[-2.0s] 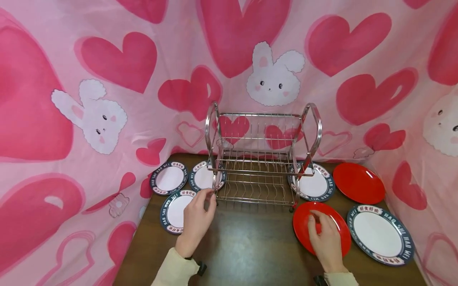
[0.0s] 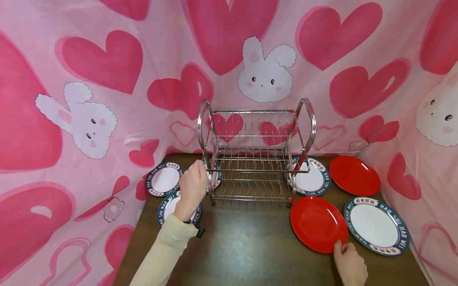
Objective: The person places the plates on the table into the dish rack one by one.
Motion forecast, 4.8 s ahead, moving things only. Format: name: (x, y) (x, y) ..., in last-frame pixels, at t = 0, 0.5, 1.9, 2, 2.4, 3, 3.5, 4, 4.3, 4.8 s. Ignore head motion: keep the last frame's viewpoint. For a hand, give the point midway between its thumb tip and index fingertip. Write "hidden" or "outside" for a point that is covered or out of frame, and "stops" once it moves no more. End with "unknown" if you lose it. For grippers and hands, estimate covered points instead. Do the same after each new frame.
red plate: (319, 225) (319, 224) (321, 223) (321, 223) (325, 222) (333, 218) (341, 211) (349, 208) (355, 203) (356, 198)
right hand: (345, 249) (345, 252) (341, 250) (341, 250) (346, 249) (358, 245) (367, 238) (380, 234) (389, 233) (394, 225)

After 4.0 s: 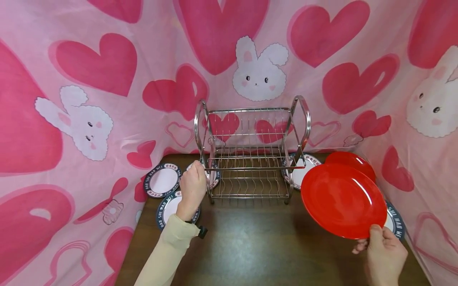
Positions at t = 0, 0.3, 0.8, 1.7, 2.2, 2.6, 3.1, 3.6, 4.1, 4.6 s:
red plate: (343, 201) (349, 196) (350, 191) (327, 168) (318, 152) (315, 140) (310, 124) (303, 118) (300, 116) (297, 120)
right hand: (374, 226) (382, 224) (387, 217) (364, 186) (354, 168) (351, 153) (340, 134) (329, 121) (322, 119) (317, 125)

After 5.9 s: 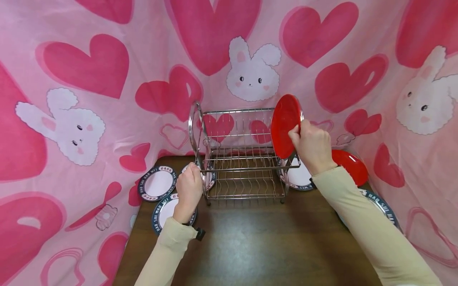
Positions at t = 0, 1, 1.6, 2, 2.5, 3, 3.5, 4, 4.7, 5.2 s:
right hand: (302, 129) (302, 131) (320, 148) (333, 159) (348, 178) (360, 193) (370, 205) (380, 217) (386, 227) (391, 238)

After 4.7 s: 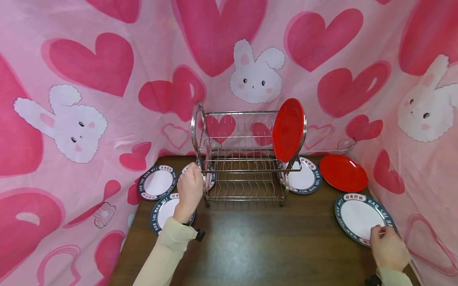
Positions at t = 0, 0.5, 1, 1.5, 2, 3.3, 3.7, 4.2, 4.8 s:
large white plate with dark teal lettered rim: (365, 220) (365, 220) (365, 220) (365, 220) (365, 220) (362, 219) (360, 217) (357, 211) (353, 205)
right hand: (385, 232) (390, 244) (392, 251) (390, 253) (380, 253) (381, 249) (380, 245) (380, 238) (378, 232)

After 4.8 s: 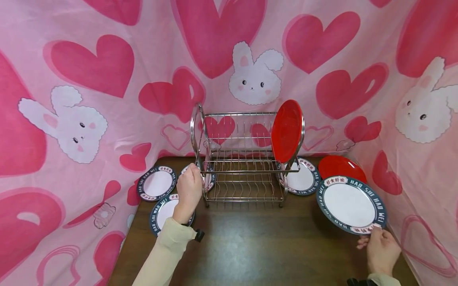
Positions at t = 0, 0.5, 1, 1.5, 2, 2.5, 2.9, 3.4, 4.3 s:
large white plate with dark teal lettered rim: (351, 205) (344, 201) (342, 197) (347, 193) (351, 187) (353, 182) (353, 172) (349, 158) (325, 125)
right hand: (376, 232) (372, 225) (374, 221) (381, 218) (389, 215) (395, 208) (397, 196) (393, 182) (373, 138)

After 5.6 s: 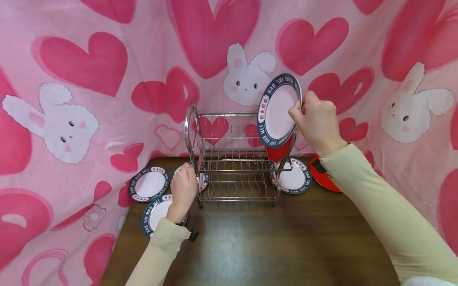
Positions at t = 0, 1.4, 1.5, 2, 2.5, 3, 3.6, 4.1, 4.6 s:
large white plate with dark teal lettered rim: (280, 110) (273, 127) (273, 128) (269, 131) (268, 131) (271, 132) stops
right hand: (301, 107) (287, 116) (286, 116) (281, 119) (279, 119) (283, 117) (288, 119) (288, 118) (293, 115)

